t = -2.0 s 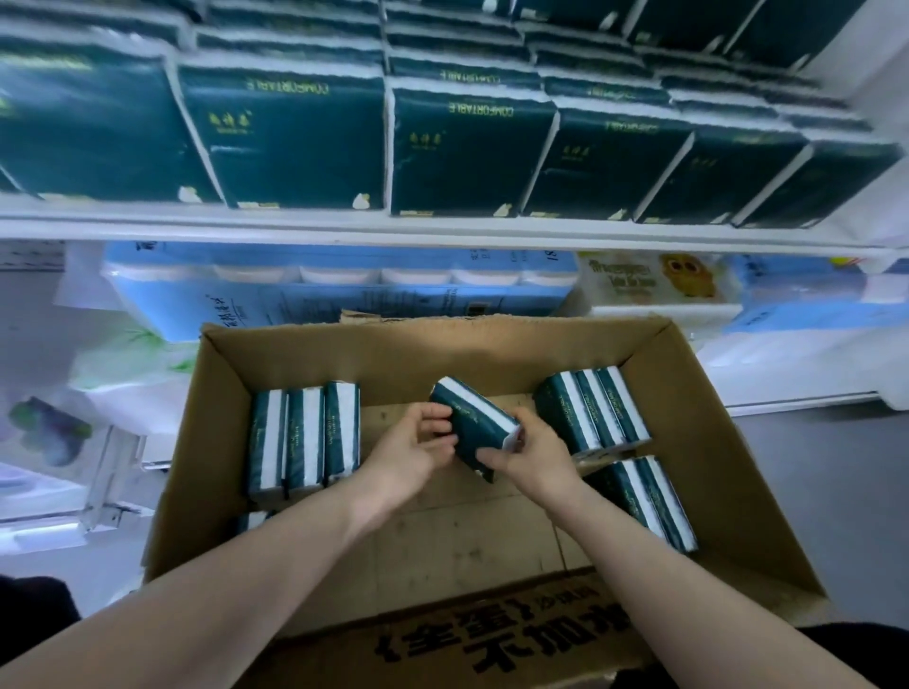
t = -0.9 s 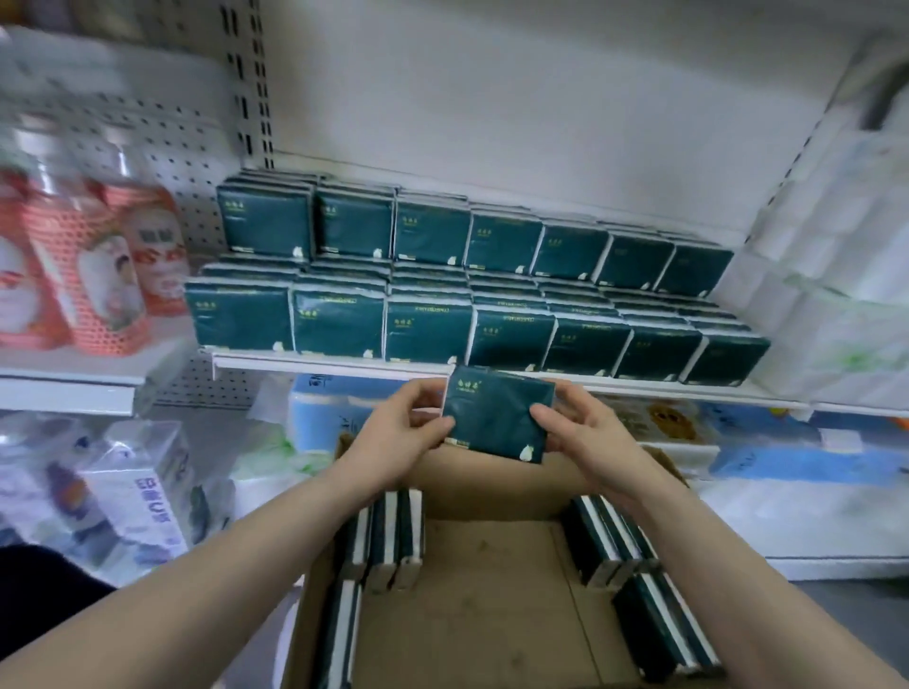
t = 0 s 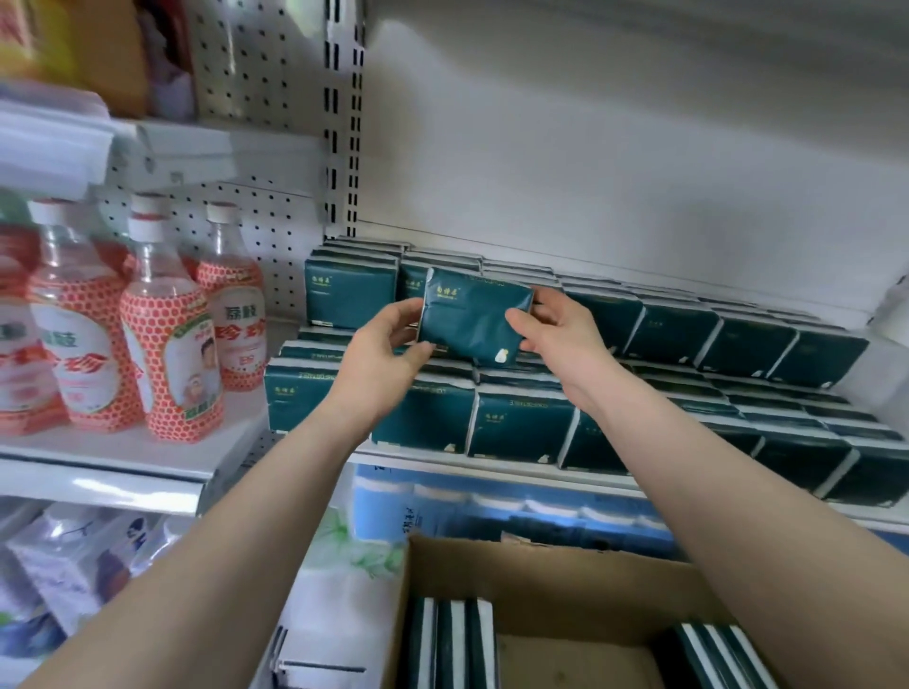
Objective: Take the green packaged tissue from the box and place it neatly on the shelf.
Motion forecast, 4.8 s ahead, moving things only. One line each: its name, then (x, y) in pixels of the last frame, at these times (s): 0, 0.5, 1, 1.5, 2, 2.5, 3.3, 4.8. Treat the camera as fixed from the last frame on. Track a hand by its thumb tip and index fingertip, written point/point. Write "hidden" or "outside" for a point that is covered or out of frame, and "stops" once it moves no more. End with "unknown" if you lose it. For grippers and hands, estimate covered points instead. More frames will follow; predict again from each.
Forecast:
green tissue pack: (473, 315) (458, 312) (443, 302) (438, 309) (428, 304) stops
green tissue pack: (480, 642) (480, 642) (480, 642) (480, 642) (480, 642) (480, 642) (480, 649) (563, 345)
left hand: (426, 344)/(424, 302) (411, 342)/(406, 302) (388, 338)/(391, 300) (400, 337)/(401, 304) (464, 348)/(470, 315) (479, 554)/(498, 523) (460, 662)/(481, 620) (525, 352)/(521, 318)
right hand: (511, 314)/(512, 292) (492, 312)/(496, 291) (474, 296)/(485, 272) (466, 308)/(486, 288) (515, 339)/(531, 313) (548, 535)/(554, 509) outside/(492, 670) (598, 352)/(600, 337)

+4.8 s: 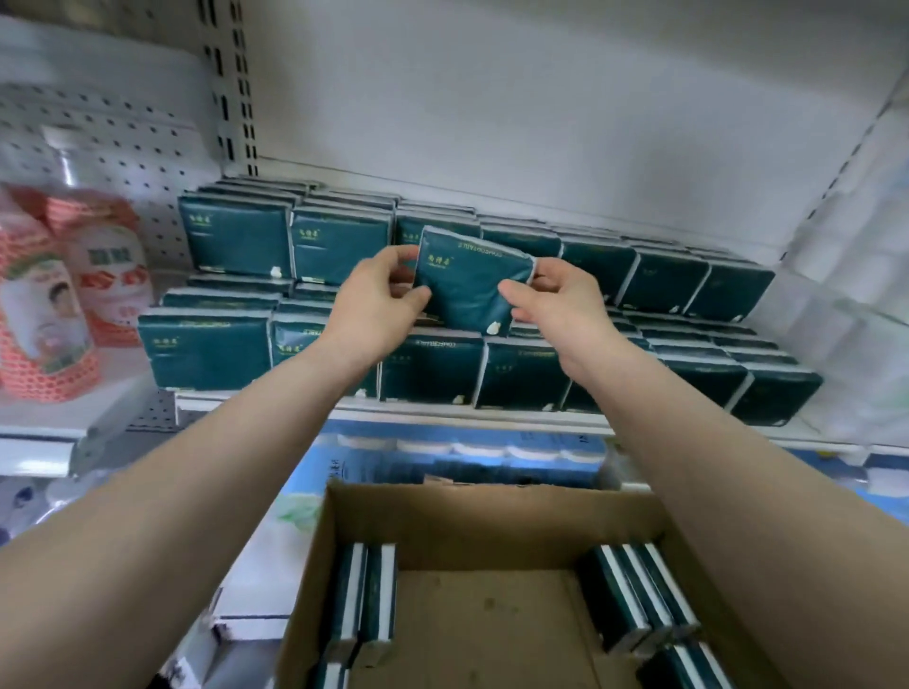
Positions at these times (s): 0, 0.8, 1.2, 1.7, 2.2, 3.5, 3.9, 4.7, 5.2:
green tissue pack: (470, 281) (438, 259) stops
green tissue pack: (378, 599) (378, 599) (378, 599) (378, 599) (378, 599) (471, 546) (535, 420) (529, 276) (523, 271)
left hand: (425, 288)/(422, 254) (413, 274)/(402, 249) (397, 283)/(397, 254) (400, 422)/(412, 390) (388, 559)/(395, 525) (436, 545)/(436, 505) (496, 420)/(479, 392) (504, 289)/(490, 257) (504, 290)/(484, 262)
right hand: (502, 286)/(506, 271) (473, 270)/(467, 247) (484, 278)/(475, 254) (460, 410)/(456, 384) (421, 604)/(431, 575) (507, 559)/(517, 536) (575, 419)/(579, 403) (566, 268)/(568, 244) (558, 278)/(553, 238)

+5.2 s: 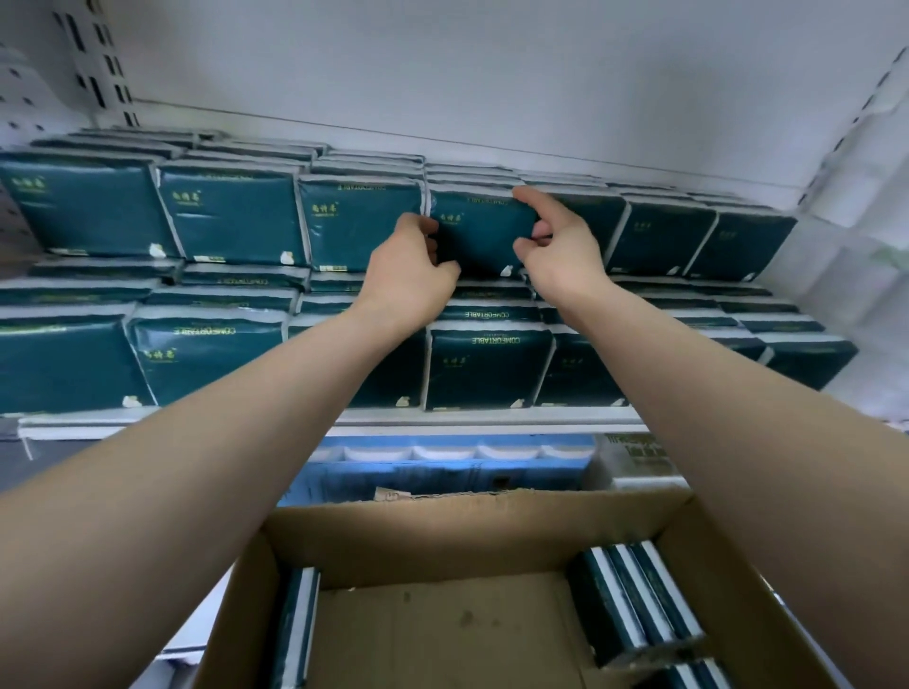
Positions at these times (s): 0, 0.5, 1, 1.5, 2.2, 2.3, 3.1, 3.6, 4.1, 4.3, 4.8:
green tissue pack: (295, 627) (295, 627) (295, 627) (302, 588) (377, 607) (401, 599) (619, 392) (616, 251) (578, 243) (577, 238) (575, 247)
left hand: (454, 258)/(430, 223) (404, 279)/(423, 236) (354, 569)/(345, 513) (317, 638)/(328, 611) (332, 603)/(343, 543) (353, 597)/(367, 548) (572, 412)/(544, 370) (577, 261)/(562, 222) (558, 271)/(546, 229) (565, 273)/(559, 250) (539, 284)/(550, 242)
right hand: (526, 239)/(518, 188) (526, 282)/(533, 210) (410, 552)/(416, 504) (326, 664)/(341, 637) (398, 636)/(383, 596) (428, 625)/(407, 582) (695, 384)/(701, 340) (672, 239)/(686, 203) (614, 245)/(611, 213) (615, 248)/(614, 203) (630, 275)/(631, 226)

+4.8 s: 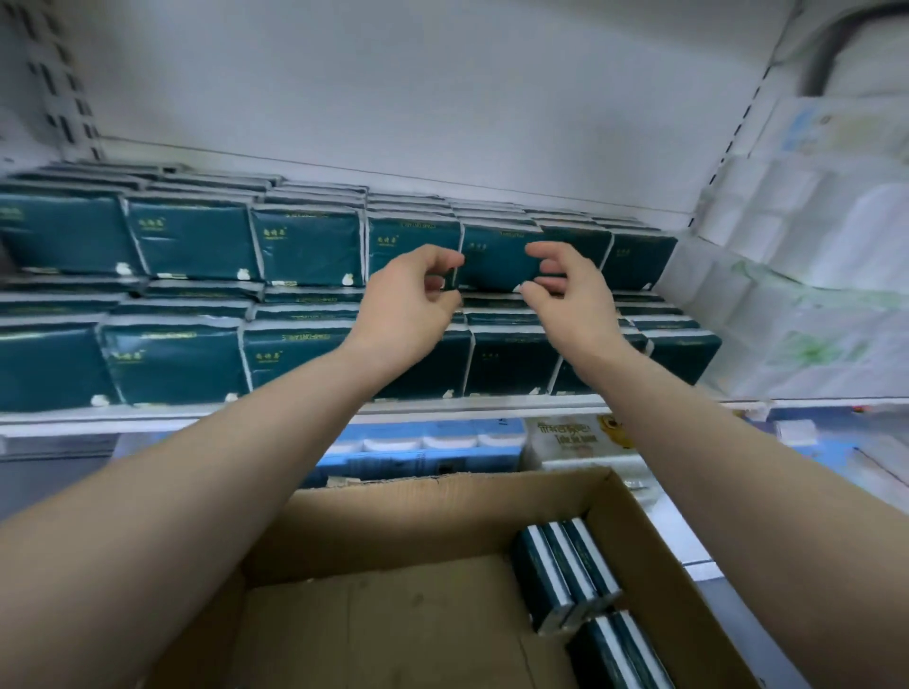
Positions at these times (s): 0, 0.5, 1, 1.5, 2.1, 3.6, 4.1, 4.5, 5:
green tissue pack: outside outside outside outside (402, 612) (578, 262) stops
left hand: (451, 289)/(460, 256) (318, 579)/(329, 536) outside outside (365, 606)/(353, 557) (568, 293)/(554, 263) (583, 311)/(584, 272) (565, 474)/(580, 453) (517, 574)/(519, 543)
right hand: (528, 282)/(529, 244) (387, 574)/(383, 550) outside outside (441, 603)/(455, 565) (603, 271)/(600, 236) (632, 298)/(640, 258) (595, 481)/(601, 458) (542, 575)/(551, 542)

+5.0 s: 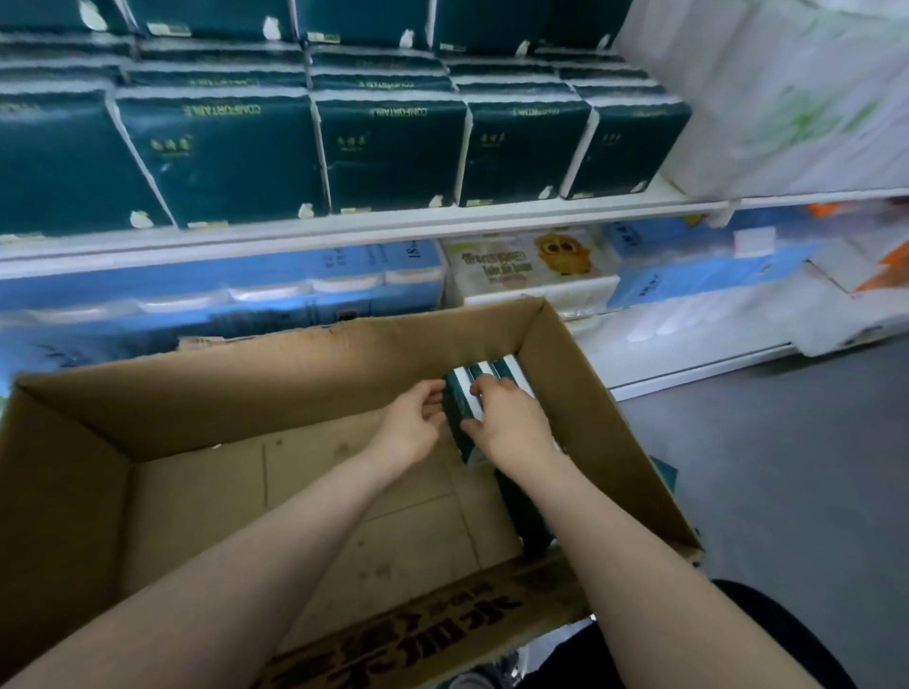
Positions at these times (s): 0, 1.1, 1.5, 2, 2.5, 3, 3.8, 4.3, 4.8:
green tissue pack: (463, 409) (467, 398) (570, 228) outside outside (609, 9) stops
green tissue pack: (490, 371) (490, 371) (490, 371) (490, 371) (490, 371) (490, 371) (490, 371) (483, 396) (448, 417)
left hand: (437, 418)/(442, 387) (424, 395)/(416, 361) (520, 232)/(515, 183) (623, 21)/outside (601, 45)/(590, 2) (612, 21)/outside (466, 348)/(476, 318) (454, 412)/(454, 388) (415, 417)/(406, 372)
right hand: (464, 416)/(475, 383) (503, 386)/(516, 365) (628, 204)/(638, 169) outside outside (662, 17)/outside (503, 368)/(512, 340) (487, 416)/(506, 383) (479, 410)/(467, 395)

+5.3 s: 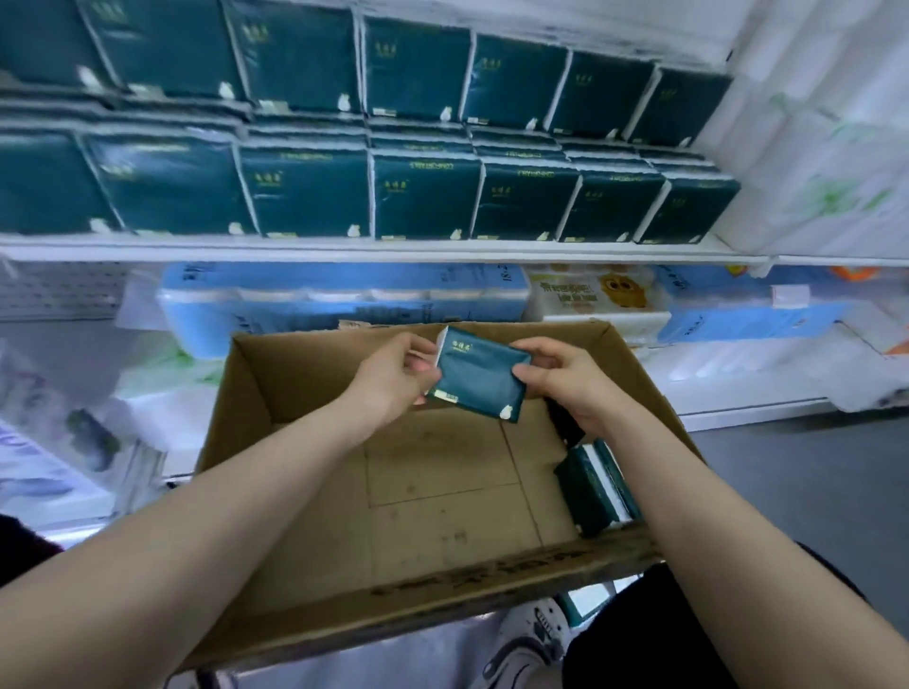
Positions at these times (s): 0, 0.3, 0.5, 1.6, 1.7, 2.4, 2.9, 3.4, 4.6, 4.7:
green tissue pack: (480, 374) (406, 274) (300, 176) (13, 39) stops
green tissue pack: (588, 490) (588, 490) (588, 490) (588, 490) (588, 490) (588, 490) (588, 490) (583, 490) (427, 325) (402, 290)
left hand: (438, 373)/(438, 353) (347, 263)/(339, 249) (213, 154)/(206, 142) outside outside (215, 160)/(210, 104) (499, 354)/(508, 318) (552, 468)/(550, 435) (391, 317)/(371, 290) (365, 280)/(343, 254)
right hand: (515, 371)/(508, 347) (445, 270)/(440, 245) (346, 166)/(341, 137) (66, 25)/outside (66, 23)/outside (291, 119)/(278, 62) (554, 361)/(553, 335) (586, 475)/(597, 432) (469, 334)/(475, 311) (444, 297)/(454, 270)

